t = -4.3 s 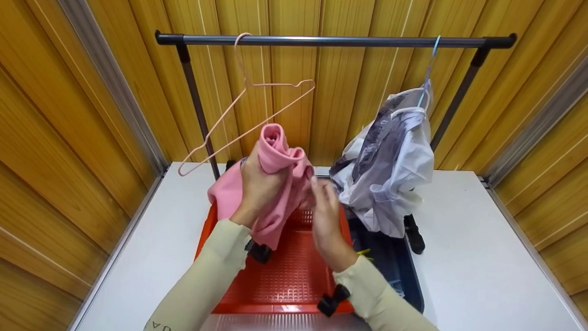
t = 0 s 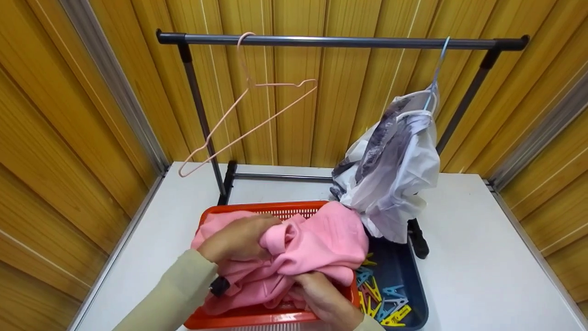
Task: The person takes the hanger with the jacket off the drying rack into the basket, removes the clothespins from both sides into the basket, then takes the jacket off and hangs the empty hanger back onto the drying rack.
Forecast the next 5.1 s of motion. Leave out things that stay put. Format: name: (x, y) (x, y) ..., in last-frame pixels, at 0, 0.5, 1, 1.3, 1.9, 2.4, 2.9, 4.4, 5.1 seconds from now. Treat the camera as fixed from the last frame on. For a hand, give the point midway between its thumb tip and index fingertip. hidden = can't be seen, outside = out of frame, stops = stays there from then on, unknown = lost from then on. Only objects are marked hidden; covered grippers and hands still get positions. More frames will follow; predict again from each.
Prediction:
pink garment: (299, 253) (291, 260) (288, 259) (282, 260) (278, 262) (274, 262) (273, 259) stops
left hand: (286, 247) (292, 259) (281, 253) (246, 252) (229, 267) (236, 288) (237, 280) (240, 274) (251, 248)

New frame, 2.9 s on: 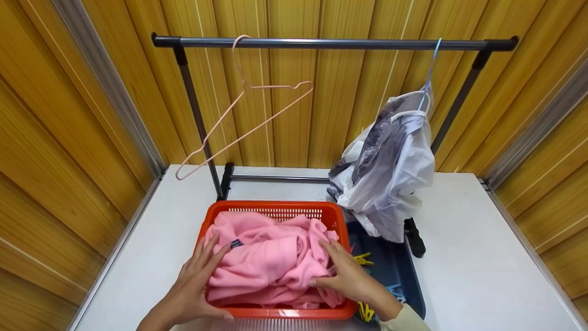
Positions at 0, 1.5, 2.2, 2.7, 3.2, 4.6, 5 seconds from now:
pink garment: (271, 260) (273, 258) (275, 259) (250, 246) stops
left hand: (236, 282) (239, 276) (249, 250) (267, 242) (284, 236) (337, 223) (351, 215)
right hand: (318, 262) (317, 264) (332, 251) (344, 247) (351, 245) (370, 255) (370, 259)

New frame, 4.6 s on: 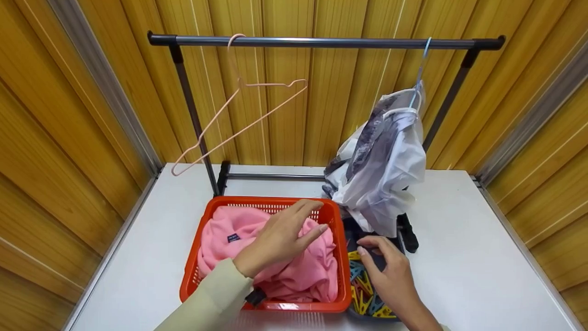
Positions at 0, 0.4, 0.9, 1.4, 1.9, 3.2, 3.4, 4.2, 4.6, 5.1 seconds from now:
white and grey jacket: (382, 164) (382, 164) (382, 164) (382, 164) (382, 164) (392, 158) (392, 156) (370, 146) (363, 141) (355, 150)
blue wire hanger: (418, 80) (418, 80) (418, 80) (418, 80) (418, 80) (417, 83) (412, 83) (382, 65) (380, 60) (380, 84)
left hand: (331, 218) (344, 210) (367, 197) (384, 179) (394, 168) (396, 158) (394, 155) (360, 136) (353, 135) (336, 153)
right hand: (363, 249) (364, 254) (365, 256) (369, 260) (370, 262) (372, 266) (372, 266) (371, 268) (373, 268) (375, 264)

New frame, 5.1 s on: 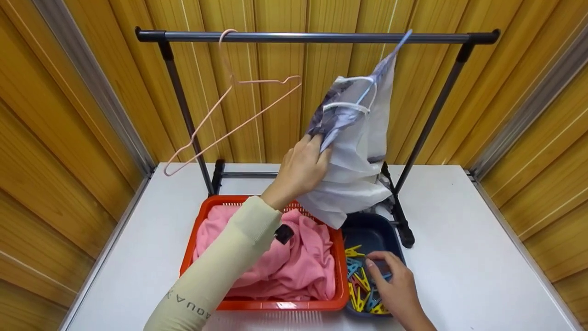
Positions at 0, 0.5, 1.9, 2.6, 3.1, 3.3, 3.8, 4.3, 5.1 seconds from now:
white and grey jacket: (351, 147) (345, 166) (361, 187) (358, 187) (356, 187) (359, 186) (361, 189) (364, 185) (368, 183)
blue wire hanger: (375, 79) (377, 128) (385, 228) (388, 225) (399, 223) (402, 223) (404, 225) (405, 220) (403, 219)
left hand: (332, 150) (318, 172) (324, 217) (303, 216) (292, 217) (288, 215) (277, 211) (305, 216) (317, 210)
right hand: (372, 260) (388, 246) (401, 238) (408, 246) (422, 243) (428, 244) (438, 245) (431, 243) (429, 245)

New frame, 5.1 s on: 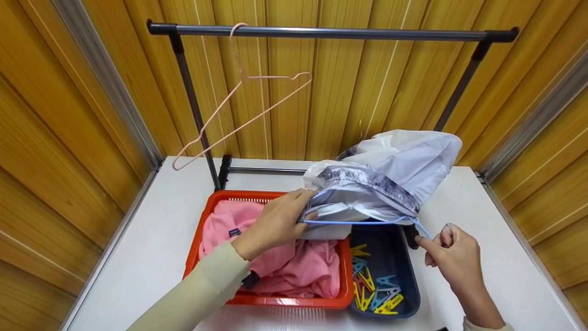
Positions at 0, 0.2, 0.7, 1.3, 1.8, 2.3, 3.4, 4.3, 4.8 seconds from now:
white and grey jacket: (377, 182) (376, 182) (372, 187) (353, 194) (344, 198) (347, 198) (353, 200) (358, 200) (353, 200)
blue wire hanger: (412, 219) (413, 218) (405, 232) (439, 243) (452, 217) (410, 220) (388, 104) (388, 81) (386, 83)
left hand: (323, 207) (321, 208) (329, 204) (324, 205) (302, 218) (313, 177) (345, 177) (373, 144) (361, 149)
right hand: (436, 246) (437, 246) (429, 258) (434, 275) (444, 251) (429, 245) (393, 219) (361, 229) (364, 227)

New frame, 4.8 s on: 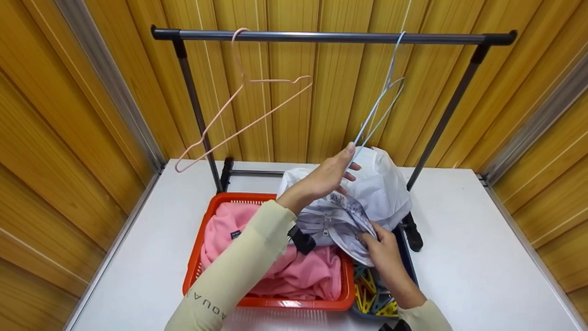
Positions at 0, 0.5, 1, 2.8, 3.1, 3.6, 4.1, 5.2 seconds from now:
white and grey jacket: (354, 204) (350, 203) (349, 196) (328, 212) (332, 210) (341, 212) (336, 216) (286, 234)
left hand: (362, 153) (342, 177) (350, 221) (320, 219) (317, 216) (326, 211) (330, 212) (268, 225)
right hand: (365, 230) (357, 224) (348, 230) (354, 221) (370, 209) (371, 207) (347, 220) (332, 252)

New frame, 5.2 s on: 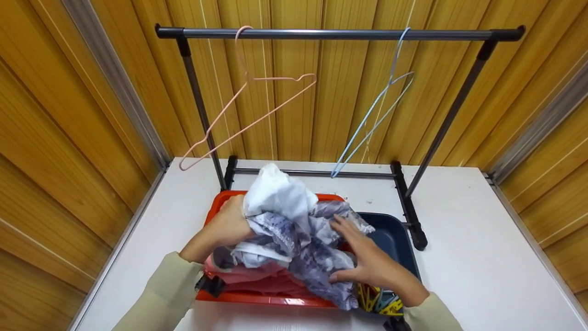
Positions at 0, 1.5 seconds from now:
white and grey jacket: (289, 232) (298, 246)
left hand: (271, 223) (300, 242)

